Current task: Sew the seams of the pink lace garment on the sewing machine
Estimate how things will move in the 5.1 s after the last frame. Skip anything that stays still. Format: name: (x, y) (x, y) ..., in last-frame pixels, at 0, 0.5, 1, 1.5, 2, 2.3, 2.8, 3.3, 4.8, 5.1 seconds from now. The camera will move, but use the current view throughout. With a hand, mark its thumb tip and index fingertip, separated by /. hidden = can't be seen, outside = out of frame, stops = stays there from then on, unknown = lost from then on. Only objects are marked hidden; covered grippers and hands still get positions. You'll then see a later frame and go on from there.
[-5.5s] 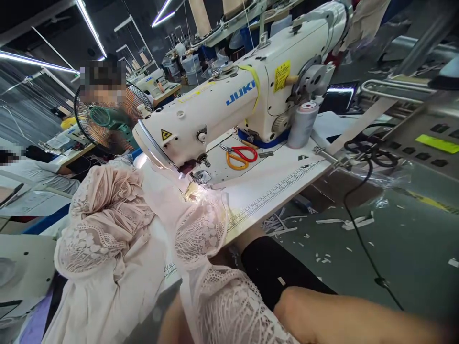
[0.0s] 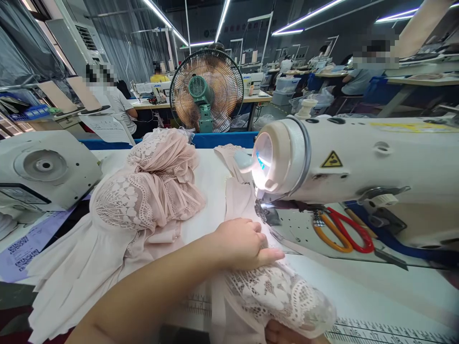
pink lace bra garment: (255, 282) (249, 275) (243, 267) (237, 259) (234, 252) (232, 249) (228, 250) (229, 254) (225, 241) (221, 236)
left hand: (282, 256)/(261, 249) (280, 257)/(258, 238) (271, 249)/(256, 231) (265, 242)/(257, 225) (261, 234)/(255, 217) (260, 231)/(255, 213) (248, 232)/(254, 210) (222, 229)/(227, 229) (247, 227)/(258, 227) (245, 216)/(253, 217)

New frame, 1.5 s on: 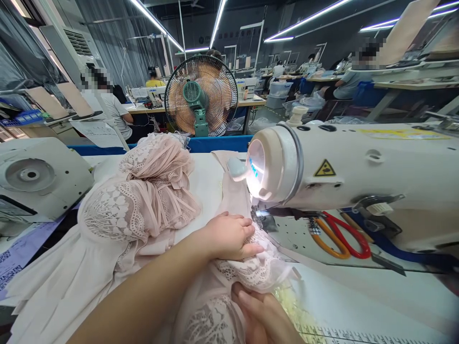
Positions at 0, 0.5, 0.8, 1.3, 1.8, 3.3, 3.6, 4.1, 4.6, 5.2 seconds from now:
pink lace bra garment: (233, 270) (229, 263) (227, 259) (224, 261) (225, 264) (221, 250) (217, 244) (216, 231) (226, 253) (240, 265)
left hand: (262, 251)/(253, 232) (257, 243)/(251, 223) (257, 239)/(251, 219) (245, 240)/(251, 216) (217, 238)/(223, 237) (244, 235)/(254, 234) (241, 223)/(250, 224) (245, 260)/(242, 258) (236, 223)/(233, 224) (241, 241)/(247, 233)
right hand: (242, 288)/(233, 260) (237, 281)/(224, 258) (237, 279)/(221, 266) (237, 304)/(226, 268) (283, 251)/(275, 250) (273, 246)/(263, 239) (273, 244)/(264, 240) (277, 252)/(270, 243) (250, 283)/(248, 290) (268, 273)/(259, 256)

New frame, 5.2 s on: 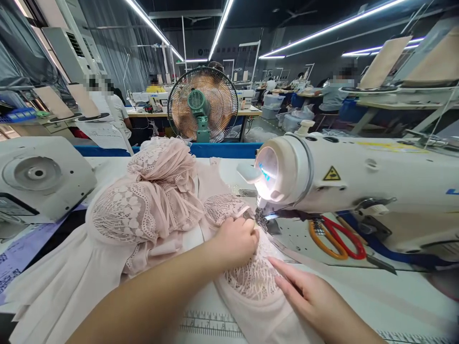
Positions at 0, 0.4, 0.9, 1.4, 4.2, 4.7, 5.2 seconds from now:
pink lace bra garment: (247, 268) (247, 261) (246, 256) (255, 249) (239, 200) (237, 195) (232, 188)
left hand: (248, 243)/(253, 236) (252, 237)/(253, 229) (248, 233)/(250, 230) (267, 278)/(252, 233) (263, 269)/(267, 264) (267, 272)/(261, 243) (258, 249)/(255, 231)
right hand: (275, 275)/(264, 259) (278, 265)/(264, 252) (274, 256)/(262, 243) (282, 259)/(269, 255) unknown

